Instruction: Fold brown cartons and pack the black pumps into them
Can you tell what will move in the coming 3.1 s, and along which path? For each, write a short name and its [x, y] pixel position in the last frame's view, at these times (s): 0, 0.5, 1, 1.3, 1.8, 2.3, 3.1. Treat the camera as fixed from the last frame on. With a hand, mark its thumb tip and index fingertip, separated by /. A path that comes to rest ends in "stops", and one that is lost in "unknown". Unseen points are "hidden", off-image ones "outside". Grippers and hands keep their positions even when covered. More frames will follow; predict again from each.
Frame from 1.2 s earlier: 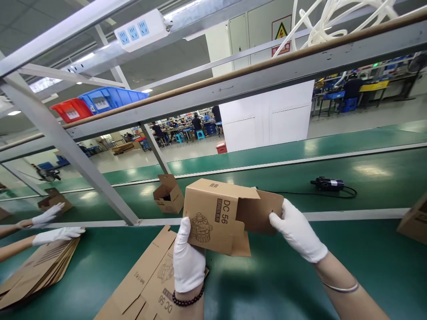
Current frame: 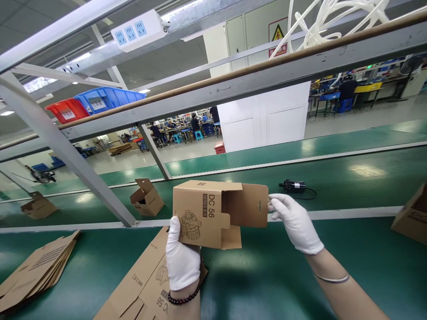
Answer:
brown DC 56 carton: [210, 214] [213, 216] [209, 216] [202, 214] [208, 215] [210, 216] [213, 213]
left hand: [174, 219]/[179, 207] [175, 218]/[180, 206] [172, 219]/[179, 205] [164, 220]/[167, 206] [171, 219]/[177, 205] [172, 219]/[178, 205] [177, 218]/[183, 204]
right hand: [271, 199]/[268, 197] [261, 211]/[257, 209] [266, 210]/[254, 205] [273, 199]/[270, 200] [273, 204]/[257, 198] [268, 212]/[270, 224] [269, 216]/[262, 213]

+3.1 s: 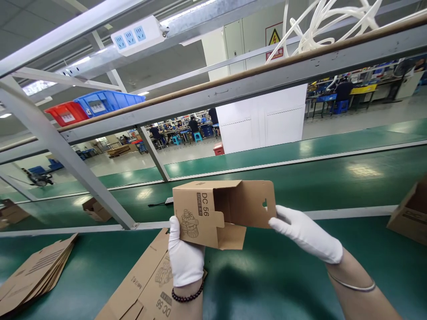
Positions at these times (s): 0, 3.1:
brown DC 56 carton: [212, 214] [242, 243]
left hand: [177, 219]/[183, 206] [228, 237]/[226, 245]
right hand: [268, 216]/[261, 214] [262, 232]/[261, 218]

